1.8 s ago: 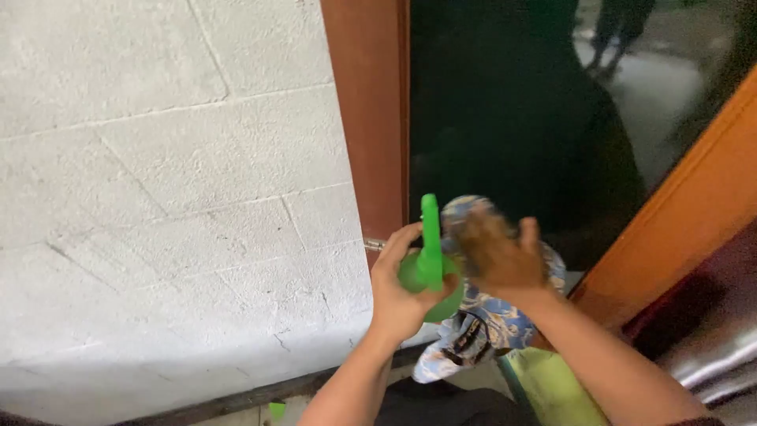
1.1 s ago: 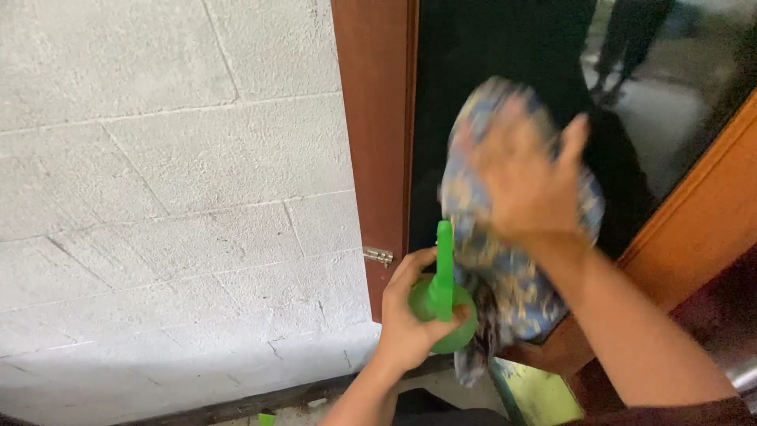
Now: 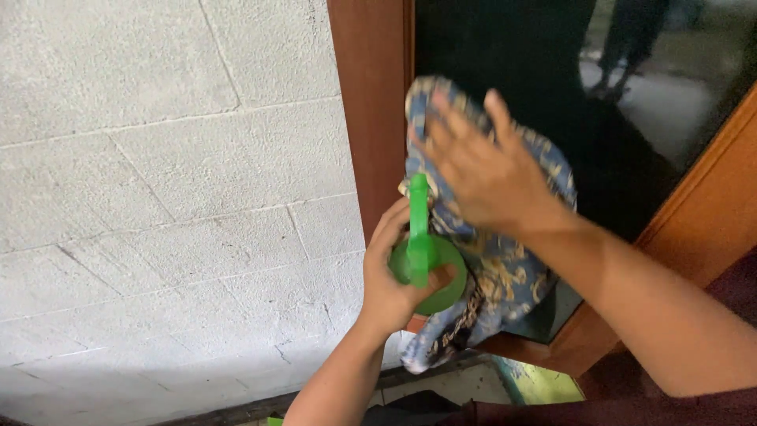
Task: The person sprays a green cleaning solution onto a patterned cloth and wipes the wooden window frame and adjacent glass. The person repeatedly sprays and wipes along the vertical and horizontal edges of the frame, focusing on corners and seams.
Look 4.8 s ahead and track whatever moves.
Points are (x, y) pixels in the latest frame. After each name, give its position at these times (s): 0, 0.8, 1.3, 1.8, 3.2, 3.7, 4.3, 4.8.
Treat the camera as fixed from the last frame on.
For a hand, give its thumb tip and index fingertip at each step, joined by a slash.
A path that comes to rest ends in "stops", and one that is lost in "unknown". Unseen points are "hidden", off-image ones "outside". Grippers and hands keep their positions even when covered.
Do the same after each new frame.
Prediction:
green spray bottle: (425, 260) (394, 287) (378, 287) (387, 300) (489, 201) (626, 203) (651, 269) (655, 244)
blue and gold patterned cloth: (491, 225) (456, 264) (418, 148) (443, 277) (531, 218) (616, 229) (618, 263) (636, 253)
left hand: (452, 267)/(430, 203) (416, 294)/(396, 239) (400, 288)/(373, 239) (409, 299)/(385, 257) (513, 225)/(504, 144) (642, 240)/(646, 147) (657, 299)/(661, 215) (659, 274)/(671, 188)
right hand: (437, 175)/(412, 133) (413, 223)/(382, 213) (374, 73)/(329, 30) (378, 271)/(363, 237) (507, 154)/(496, 126) (619, 127)/(665, 82) (615, 231)/(643, 185) (607, 199)/(648, 149)

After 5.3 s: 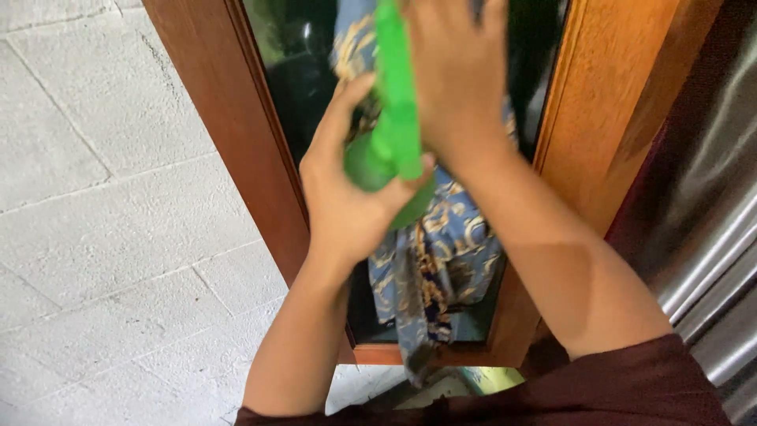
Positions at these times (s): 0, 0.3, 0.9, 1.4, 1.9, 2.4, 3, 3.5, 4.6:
green spray bottle: (393, 154) (391, 162) (533, 213) (522, 295) (638, 132) (714, 100) (701, 59) (646, 145) (588, 259)
blue and gold patterned cloth: (428, 183) (420, 185) (548, 171) (532, 241) (653, 175) (664, 187) (679, 151) (654, 183) (652, 197)
left hand: (428, 156)/(380, 81) (427, 164)/(379, 93) (562, 238)/(535, 158) (535, 307)/(532, 251) (667, 174)/(645, 57) outside outside (718, 141)/(688, 71) (629, 266)/(595, 196)
right hand: (377, 43)/(391, 2) (355, 64)/outside (542, 115)/(554, 67) (532, 226)/(532, 192) outside outside outside (683, 33)/outside (686, 71)/(698, 18)

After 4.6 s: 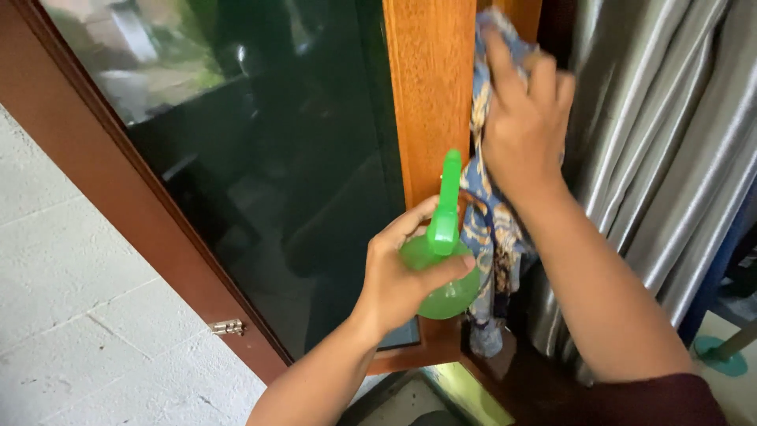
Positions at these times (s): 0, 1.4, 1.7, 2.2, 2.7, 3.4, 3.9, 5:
green spray bottle: (441, 254) (457, 294) (478, 307) (518, 299) (517, 301) (495, 305) (496, 316) (479, 299)
blue and gold patterned cloth: (494, 189) (516, 245) (515, 244) (522, 225) (515, 219) (493, 182) (480, 247) (492, 212)
left hand: (470, 257)/(445, 195) (490, 299)/(458, 245) (506, 306)/(486, 272) (545, 294)/(509, 259) (541, 295)/(505, 259) (521, 298)/(489, 255) (523, 314)/(491, 267) (510, 296)/(483, 249)
right hand: (498, 76)/(490, 30) (542, 183)/(531, 172) (542, 195)/(528, 162) (541, 197)/(530, 170) (531, 181)/(522, 160) (486, 143)/(502, 123) (477, 246)/(484, 225) (482, 148)/(496, 134)

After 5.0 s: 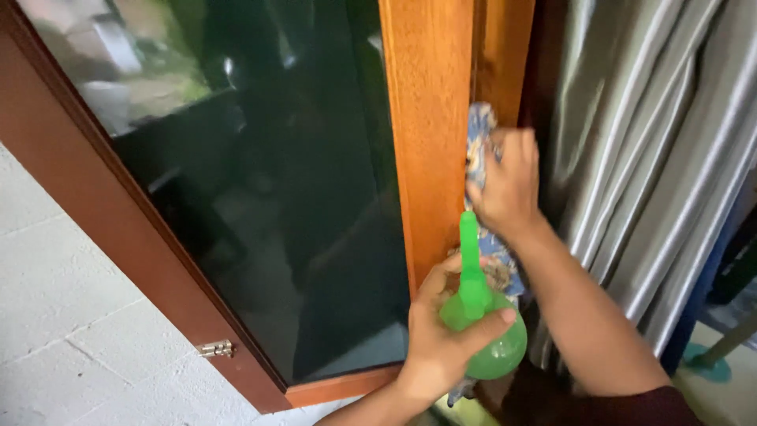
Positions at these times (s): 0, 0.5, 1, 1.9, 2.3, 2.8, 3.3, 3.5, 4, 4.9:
green spray bottle: (480, 315) (435, 289) (408, 326) (405, 369) (446, 280) (439, 254) (507, 332) (516, 350) (486, 340) (498, 333)
blue and gold patterned cloth: (487, 225) (488, 219) (488, 214) (470, 297) (480, 172) (493, 148) (472, 245) (469, 276) (476, 234) (470, 261)
left hand: (511, 312)/(482, 264) (461, 283)/(436, 239) (433, 324)/(407, 278) (433, 367)/(399, 306) (473, 284)/(452, 233) (460, 268)/(445, 218) (546, 340)/(499, 294) (550, 362)/(500, 300) (518, 338)/(468, 288) (524, 326)/(484, 288)

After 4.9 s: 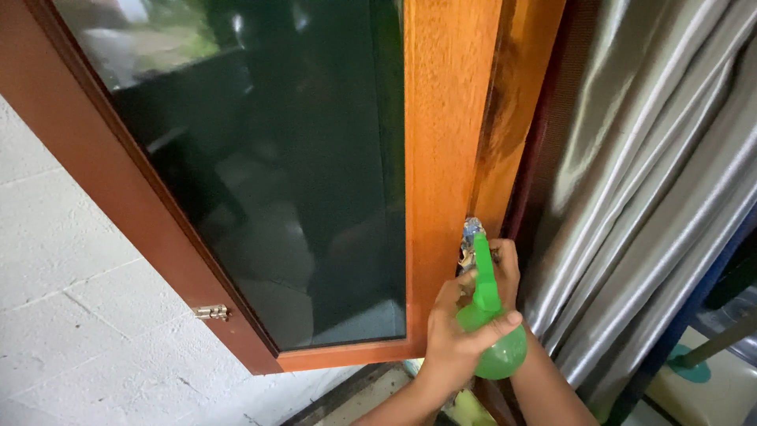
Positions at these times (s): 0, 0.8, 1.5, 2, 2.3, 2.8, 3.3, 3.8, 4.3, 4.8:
green spray bottle: (490, 322) (489, 335) (466, 331) (469, 302) (503, 299) (513, 280) (506, 289) (513, 301) (495, 332) (496, 337)
blue and gold patterned cloth: (470, 248) (476, 210) (480, 277) (499, 274) (498, 178) (504, 142) (512, 136) (509, 182) (485, 244) (483, 264)
left hand: (516, 318)/(481, 276) (517, 332)/(483, 284) (492, 327)/(456, 278) (500, 298)/(459, 247) (534, 299)/(496, 244) (545, 293)/(509, 232) (536, 300)/(506, 241) (538, 317)/(513, 258) (518, 340)/(497, 289) (521, 345)/(505, 293)
right hand: (471, 272)/(482, 265) (480, 200)/(491, 180) (478, 258)/(485, 252) (521, 229)/(534, 203) (521, 125)/(523, 103) (516, 62)/(518, 69) (508, 81)/(558, 48) (514, 135)/(558, 104) (479, 233)/(478, 201) (480, 252)/(480, 227)

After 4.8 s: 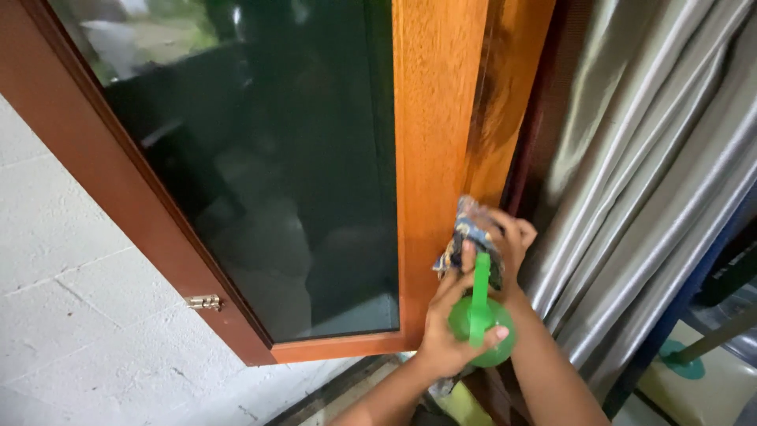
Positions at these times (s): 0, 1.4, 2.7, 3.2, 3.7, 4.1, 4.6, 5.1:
green spray bottle: (481, 322) (365, 288) (290, 315) (237, 329) (203, 333) (230, 350) (211, 331) (263, 324)
blue and gold patterned cloth: (471, 252) (420, 238) (350, 265) (334, 305) (313, 314) (280, 293) (304, 285) (295, 259)
left hand: (505, 330)/(492, 280) (389, 285)/(367, 238) (313, 304)/(290, 271) (262, 321)/(234, 281) (226, 326)/(204, 293) (248, 346)/(233, 299) (234, 321)/(211, 286) (281, 317)/(263, 284)
right hand: (468, 240)/(469, 215) (412, 181)/(406, 136) (331, 205)/(314, 173) (291, 253)/(264, 227) (245, 273)/(210, 261) (220, 244)/(186, 229) (261, 229)/(239, 203) (257, 194)/(236, 171)

